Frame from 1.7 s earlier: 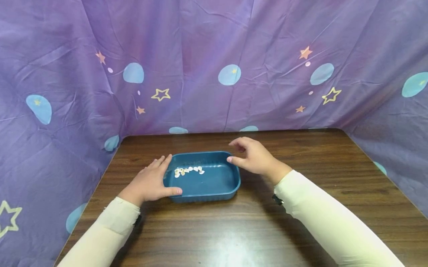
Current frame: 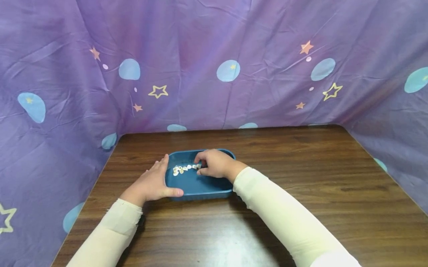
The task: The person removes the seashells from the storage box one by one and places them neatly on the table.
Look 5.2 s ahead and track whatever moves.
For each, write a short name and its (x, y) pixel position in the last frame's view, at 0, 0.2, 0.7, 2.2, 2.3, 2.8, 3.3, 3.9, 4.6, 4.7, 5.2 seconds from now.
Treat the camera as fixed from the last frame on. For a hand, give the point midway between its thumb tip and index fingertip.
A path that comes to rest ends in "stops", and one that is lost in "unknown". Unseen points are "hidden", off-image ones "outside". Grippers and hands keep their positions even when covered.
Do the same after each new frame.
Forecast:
small white seashell: (199, 170) (199, 170) (200, 170) (202, 174) (202, 174) (202, 175) (201, 175) (201, 174) (197, 164) (197, 161) (213, 150)
right hand: (203, 167) (205, 168) (206, 171) (209, 173) (209, 174) (209, 174) (208, 174) (208, 173) (205, 165) (206, 162) (221, 151)

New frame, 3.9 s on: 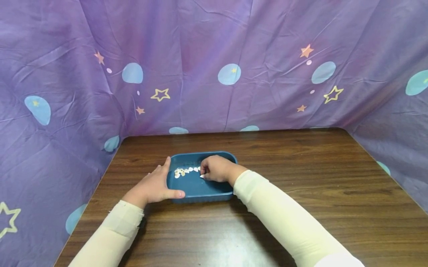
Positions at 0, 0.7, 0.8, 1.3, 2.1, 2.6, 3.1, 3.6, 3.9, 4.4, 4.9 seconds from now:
small white seashell: (202, 177) (198, 167) (199, 164) (215, 152) (246, 156) (248, 163) stops
right hand: (210, 175) (206, 167) (207, 165) (222, 154) (252, 157) (256, 163) (255, 166) (248, 156) (233, 153) (215, 158) (207, 164)

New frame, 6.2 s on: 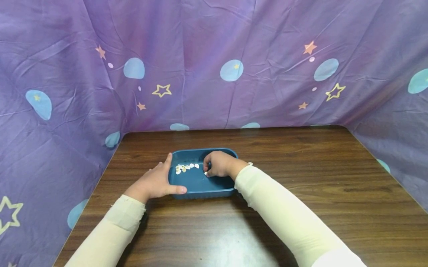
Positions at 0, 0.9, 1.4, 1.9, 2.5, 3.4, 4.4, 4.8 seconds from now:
small white seashell: (206, 173) (205, 174) (205, 174) (205, 174) (205, 174) (205, 172) (203, 157) (216, 149)
right hand: (213, 173) (212, 174) (212, 174) (212, 174) (212, 174) (212, 172) (210, 158) (222, 150)

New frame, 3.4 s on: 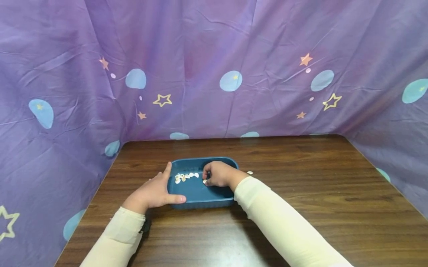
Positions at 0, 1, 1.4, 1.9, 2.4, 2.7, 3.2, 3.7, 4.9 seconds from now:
small white seashell: (205, 181) (203, 166) (216, 158) (240, 155) (254, 164) (256, 170) stops
right hand: (212, 181) (210, 167) (222, 159) (246, 155) (260, 164) (262, 169) (263, 171) (259, 166) (207, 168)

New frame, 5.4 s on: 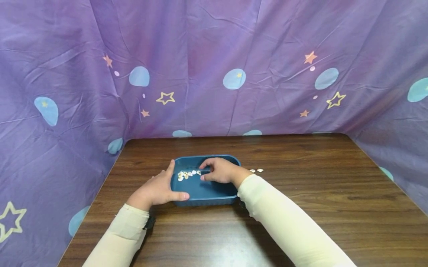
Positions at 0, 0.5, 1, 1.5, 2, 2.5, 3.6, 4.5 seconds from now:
small white seashell: (199, 173) (199, 173) (199, 173) (205, 181) (206, 181) (206, 181) (202, 168) (229, 149)
right hand: (207, 173) (206, 175) (206, 177) (212, 182) (213, 181) (214, 181) (209, 169) (236, 151)

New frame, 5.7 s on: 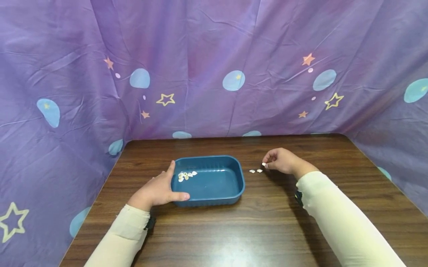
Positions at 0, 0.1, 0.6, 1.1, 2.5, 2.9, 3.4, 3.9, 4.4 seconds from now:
right hand: (270, 165) (270, 166) (271, 170) (271, 171) (214, 160) (206, 165) (203, 171) (202, 174) (203, 178)

